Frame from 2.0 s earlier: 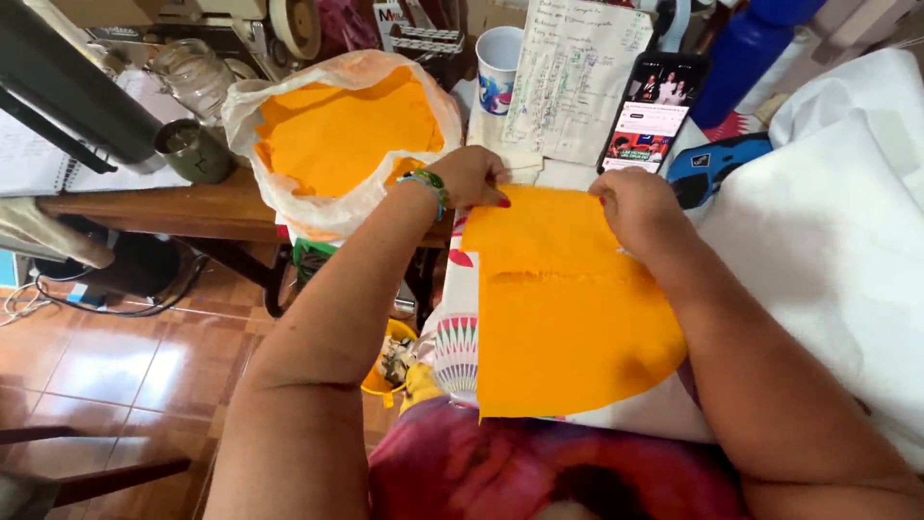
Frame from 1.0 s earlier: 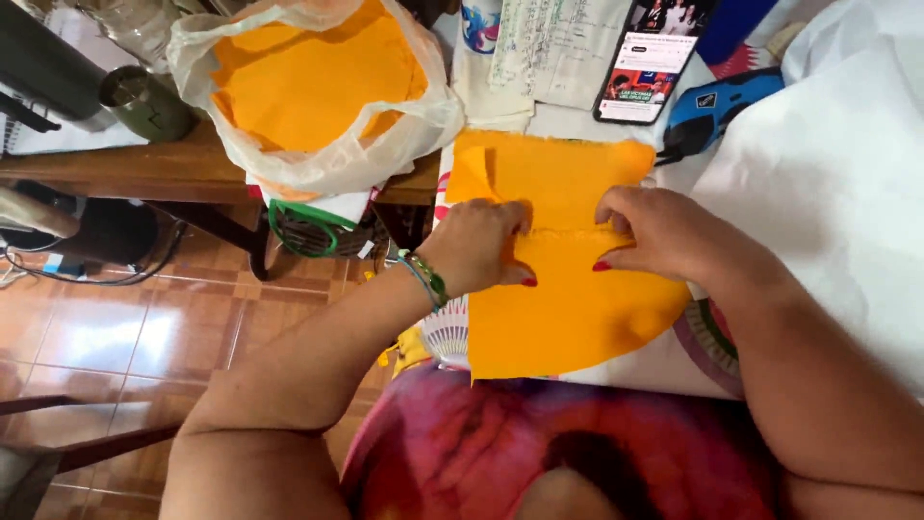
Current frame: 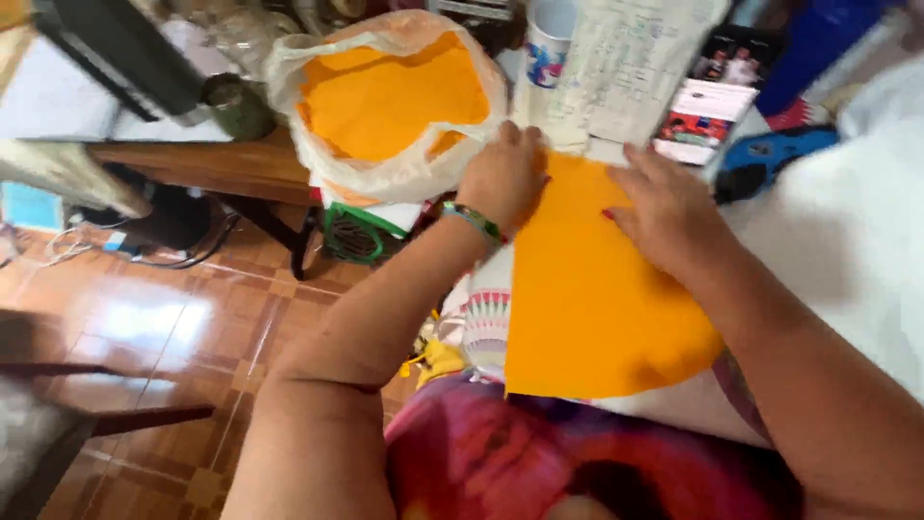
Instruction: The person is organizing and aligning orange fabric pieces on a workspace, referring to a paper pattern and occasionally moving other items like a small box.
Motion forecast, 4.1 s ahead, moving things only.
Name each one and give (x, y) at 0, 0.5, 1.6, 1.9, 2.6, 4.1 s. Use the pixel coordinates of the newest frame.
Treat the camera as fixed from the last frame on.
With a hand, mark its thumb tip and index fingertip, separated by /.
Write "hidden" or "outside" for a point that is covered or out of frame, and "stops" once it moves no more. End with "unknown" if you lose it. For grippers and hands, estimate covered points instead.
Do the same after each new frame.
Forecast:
orange fabric strip: (577, 195) (592, 178) stops
rounded orange fabric panel: (390, 98) (390, 98) (397, 98) (404, 95) (577, 492) (593, 305)
left hand: (543, 183)/(534, 138) (356, 105)/(327, 97) (320, 76)/(314, 51) (340, 66)/(345, 74) (494, 498)/(533, 465) (530, 237)/(505, 241)
right hand: (614, 208)/(608, 166) (584, 247)/(577, 200) (578, 253)/(569, 209) (577, 253)/(570, 207) outside/(583, 466) (680, 294)/(689, 271)

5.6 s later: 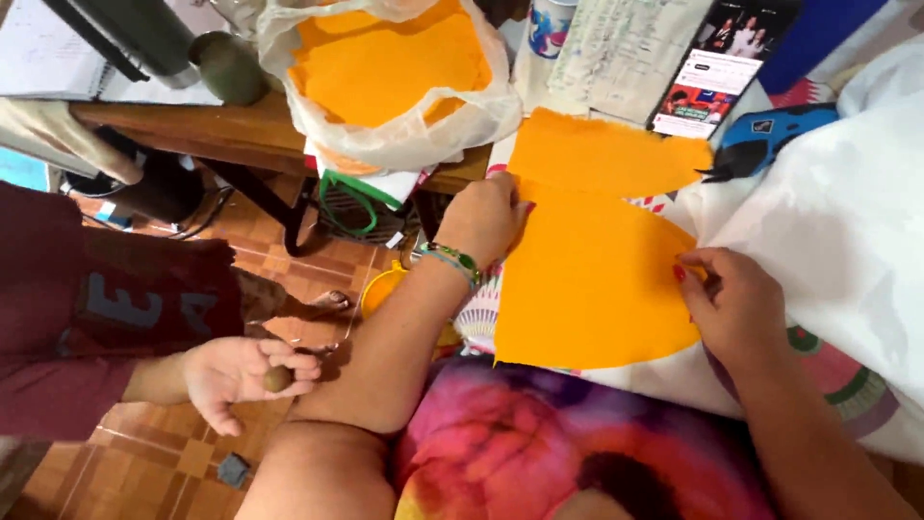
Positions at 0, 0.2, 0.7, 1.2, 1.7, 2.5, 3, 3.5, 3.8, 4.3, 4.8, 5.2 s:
rounded orange fabric panel: (387, 61) (387, 61) (387, 61) (387, 61) (387, 61) (387, 61) (387, 61) (394, 51) (385, 48) (541, 217) (559, 351) (586, 300)
left hand: (527, 205)/(504, 205) (532, 208)/(510, 203) (583, 258)/(563, 200) (587, 288)/(569, 208) (570, 304)/(561, 219) (387, 72)/(380, 56) (340, 33)/(326, 47) (328, 36)/(315, 21) (323, 8)/(329, 23) (497, 109)/(519, 91) (537, 274)/(552, 258) (520, 238)/(513, 228)

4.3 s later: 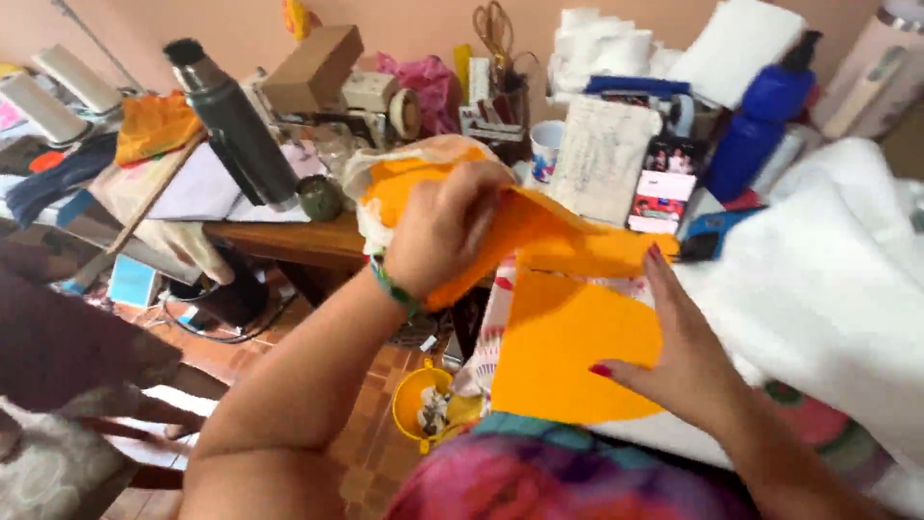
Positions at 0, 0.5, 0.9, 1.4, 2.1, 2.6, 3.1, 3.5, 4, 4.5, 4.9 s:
rounded orange fabric panel: (505, 231) (551, 374) (586, 358) (581, 346) (578, 348) (577, 343) (577, 341) (576, 340) (583, 342) stops
left hand: (492, 195)/(501, 185) (528, 305)/(538, 295) (529, 307)/(524, 301) (529, 281)/(504, 297) (487, 330)/(502, 313) (497, 324)/(501, 312) (505, 319)/(501, 304) (518, 324)/(504, 329) (541, 347)/(512, 341) (538, 346)/(513, 343) (532, 340)/(505, 347)
right hand: (598, 369)/(650, 254) (609, 390)/(605, 365) (645, 345)/(647, 325) (640, 336)/(648, 311) (653, 329)/(655, 311) (648, 325)/(655, 310) (648, 324)/(654, 311) (648, 325)/(656, 312) (651, 338)/(659, 314) (653, 338)/(663, 315) (665, 333)/(664, 319)

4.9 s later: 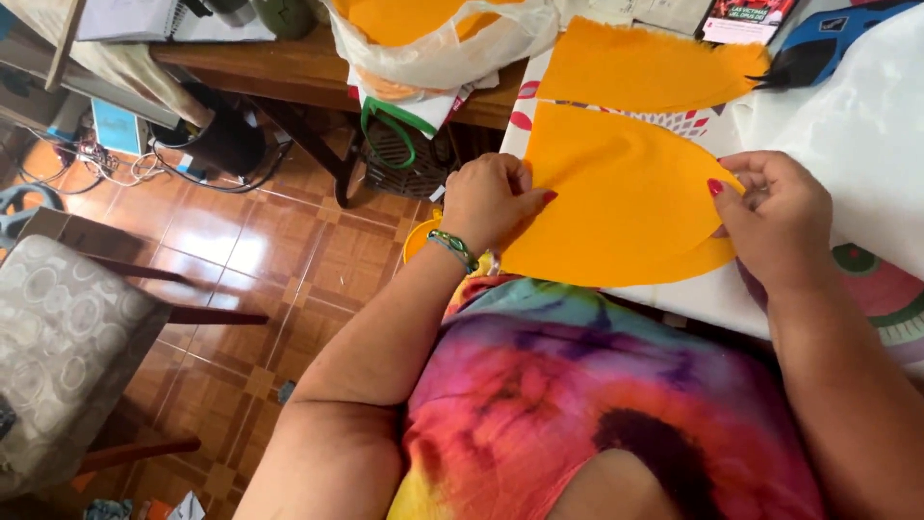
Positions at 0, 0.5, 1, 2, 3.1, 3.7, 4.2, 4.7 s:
rounded orange fabric panel: (614, 195) (607, 197) (609, 201) (628, 212) (603, 206) stops
left hand: (548, 195)/(514, 203) (538, 186)/(509, 194) (538, 187)/(507, 194) (625, 229)/(619, 141) (430, 0)/outside (387, 6)/outside outside outside
right hand: (719, 187)/(722, 168) (708, 207)/(700, 183) (705, 218)/(699, 195) (728, 194)/(736, 163) (624, 255)/(640, 178) stops

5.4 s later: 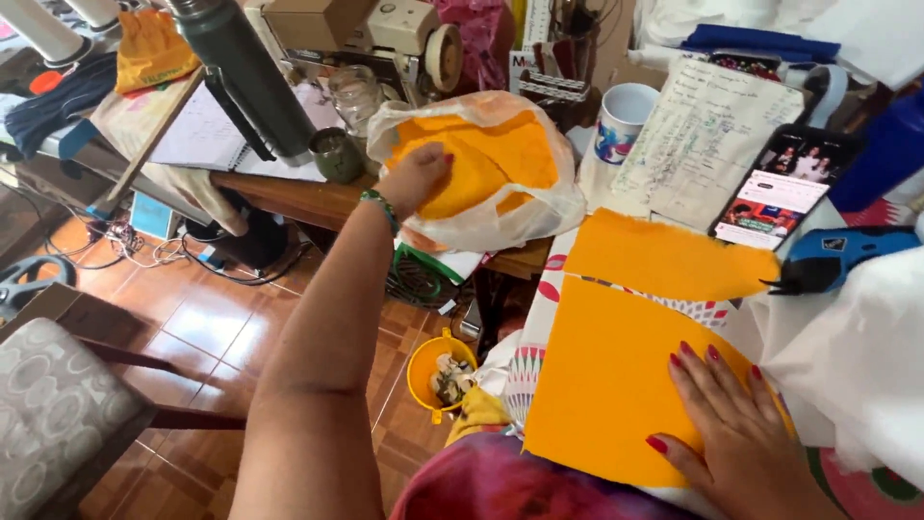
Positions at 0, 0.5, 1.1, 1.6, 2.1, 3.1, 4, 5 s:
small curved orange fabric piece: (462, 176) (469, 166) (476, 155) (472, 161) (455, 153) (448, 139) (472, 160) (461, 155)
left hand: (449, 154)/(454, 169) (521, 199)/(524, 200) (463, 155)/(417, 144) (448, 149)/(444, 143) (419, 128)/(416, 130) (435, 108)/(443, 86) (455, 141)/(466, 123) (485, 226)/(475, 215)

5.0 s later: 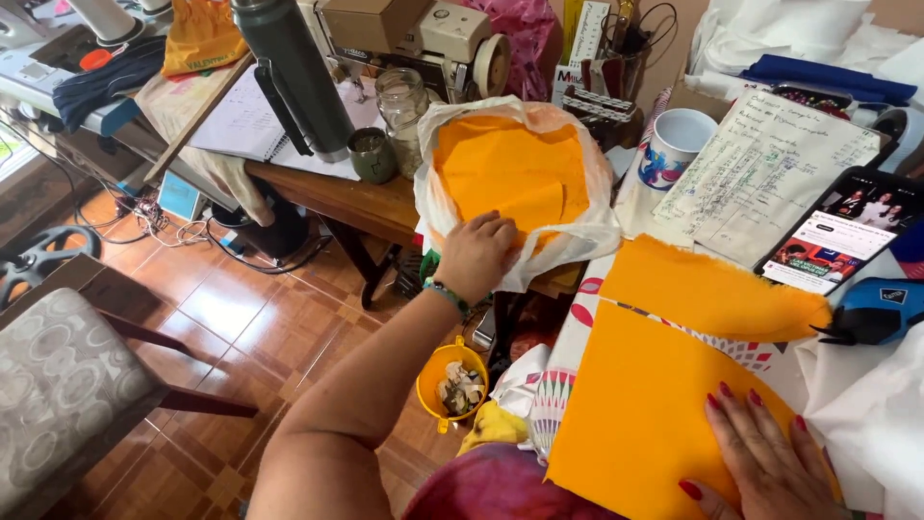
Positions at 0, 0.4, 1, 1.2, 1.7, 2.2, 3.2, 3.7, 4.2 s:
orange fabric strip: (523, 211) (519, 210) (512, 166) (523, 193) (526, 199) (541, 237) (543, 220) (647, 360) (689, 288)
left hand: (521, 246)/(512, 233) (499, 245)/(502, 242) (490, 173)/(485, 163) (507, 213)/(504, 214) (523, 236)/(501, 203) (550, 269)/(544, 246) (574, 176)/(588, 187) (638, 325)/(643, 306) (644, 243)/(641, 235)
right hand: (687, 486)/(713, 397) (687, 488)/(714, 399) (685, 486)/(711, 400) (684, 484)/(709, 399) (687, 484)/(711, 398) (684, 479)/(709, 397) (719, 470)/(745, 380) (742, 395)/(749, 371) (774, 316)/(782, 308)

